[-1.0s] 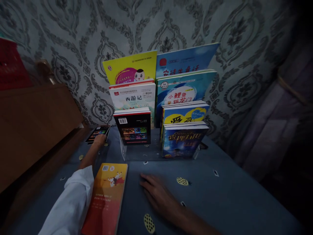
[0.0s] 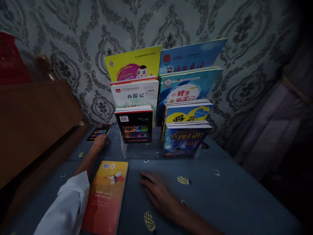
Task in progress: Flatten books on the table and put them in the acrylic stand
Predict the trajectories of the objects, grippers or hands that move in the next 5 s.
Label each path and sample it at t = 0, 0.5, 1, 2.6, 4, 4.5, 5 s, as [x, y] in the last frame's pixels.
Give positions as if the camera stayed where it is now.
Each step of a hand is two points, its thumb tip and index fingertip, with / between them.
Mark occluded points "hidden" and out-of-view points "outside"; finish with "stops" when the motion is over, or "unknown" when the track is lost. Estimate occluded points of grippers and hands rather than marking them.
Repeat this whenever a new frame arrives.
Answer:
orange and yellow paperback book: [106, 195] [106, 195] [104, 193] [144, 214] [150, 184] [149, 188] [147, 187]
right hand: [147, 188]/[138, 182] [145, 187]/[138, 182] [144, 187]/[137, 182] [188, 172]/[183, 167] [168, 184]/[159, 171] [169, 184]/[160, 170] [168, 187]/[159, 172]

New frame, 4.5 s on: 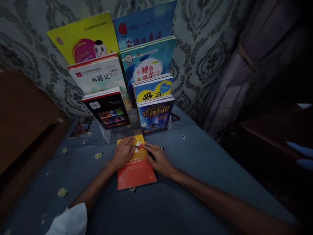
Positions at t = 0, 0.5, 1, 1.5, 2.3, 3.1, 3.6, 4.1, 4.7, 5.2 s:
left hand: [134, 145]/[137, 139] [139, 143]/[144, 136] [139, 144]/[143, 138] [138, 144]/[141, 138] [132, 147]/[135, 140] [124, 147]/[128, 142] [124, 147]/[127, 141] [124, 147]/[128, 141] [142, 159]/[144, 149] [150, 187]/[153, 169]
right hand: [147, 154]/[140, 145] [146, 156]/[138, 147] [141, 189]/[135, 154] [141, 190]/[134, 161] [139, 189]/[133, 161] [136, 147]/[133, 140] [136, 148]/[133, 141] [138, 146]/[133, 141] [140, 142]/[134, 135] [138, 146]/[133, 140]

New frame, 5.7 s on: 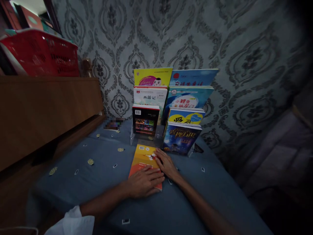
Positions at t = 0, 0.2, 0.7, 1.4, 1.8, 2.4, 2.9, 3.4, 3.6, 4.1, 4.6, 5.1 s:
orange and yellow paperback book: [146, 166] [146, 167] [146, 166] [146, 166] [146, 166] [146, 168] [147, 168] [148, 166] [148, 166] [147, 163] [147, 163] [145, 173]
left hand: [161, 192]/[165, 179] [161, 192]/[166, 179] [160, 193]/[163, 175] [141, 153]/[143, 148] [141, 153]/[143, 148] [141, 153]/[143, 148] [142, 153]/[144, 148] [141, 152]/[143, 147] [141, 153]/[143, 147] [140, 153]/[143, 147] [140, 152]/[143, 147] [139, 161]/[142, 154]
right hand: [156, 158]/[153, 152] [156, 159]/[153, 153] [155, 159]/[152, 153] [155, 159]/[153, 153] [155, 159]/[153, 153] [155, 159]/[153, 153] [152, 158]/[150, 152] [153, 154]/[151, 149] [154, 156]/[152, 149] [151, 172]/[151, 159] [151, 181]/[151, 164] [149, 215]/[150, 179]

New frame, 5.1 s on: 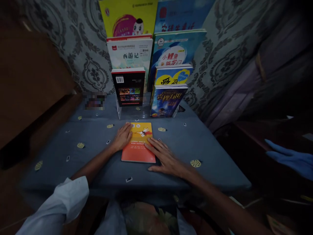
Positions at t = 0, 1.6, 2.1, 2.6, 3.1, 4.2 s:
orange and yellow paperback book: [139, 141] [144, 138] [142, 133] [141, 136] [142, 140] [143, 141]
left hand: [131, 132]/[133, 126] [121, 141]/[130, 134] [127, 119]/[134, 124] unknown
right hand: [148, 170]/[144, 144] [161, 142]/[157, 142] [155, 134]/[154, 142] [150, 134]/[153, 141] [154, 134]/[153, 135] [155, 133]/[152, 131]

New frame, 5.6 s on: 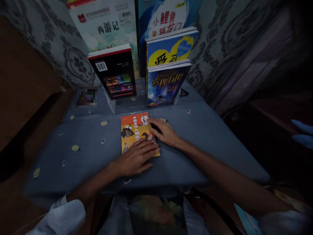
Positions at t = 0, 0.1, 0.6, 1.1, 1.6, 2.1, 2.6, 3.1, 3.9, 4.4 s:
orange and yellow paperback book: [138, 134] [138, 135] [138, 128] stops
left hand: [153, 164]/[161, 151] [152, 163]/[160, 151] [147, 148]/[157, 141] [139, 132]/[145, 126] [124, 117]/[129, 113] [125, 117]/[129, 113] [125, 117]/[129, 113] [124, 116]/[127, 113] [126, 118]/[124, 110] [125, 116]/[124, 117]
right hand: [151, 129]/[145, 122] [150, 131]/[145, 124] [153, 129]/[146, 124] [148, 125]/[142, 121] [143, 118]/[139, 115] [124, 143]/[119, 136] [137, 139]/[132, 128] [144, 130]/[141, 121] stops

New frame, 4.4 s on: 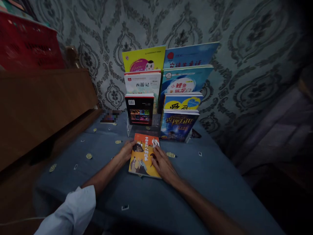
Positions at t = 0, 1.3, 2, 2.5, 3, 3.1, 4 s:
orange and yellow paperback book: [145, 155] [148, 142] [147, 145] [147, 145] [147, 144] [148, 143] [146, 165]
left hand: [138, 141]/[137, 140] [137, 124]/[143, 128] [140, 137]/[142, 136] [142, 154]/[146, 147] [142, 157]/[145, 150] [142, 156]/[145, 150] [142, 161]/[148, 153]
right hand: [152, 158]/[150, 147] [162, 133]/[157, 131] [161, 138]/[154, 135] [154, 154]/[153, 150] [152, 160]/[152, 151] [152, 159]/[151, 150] [153, 161]/[149, 153]

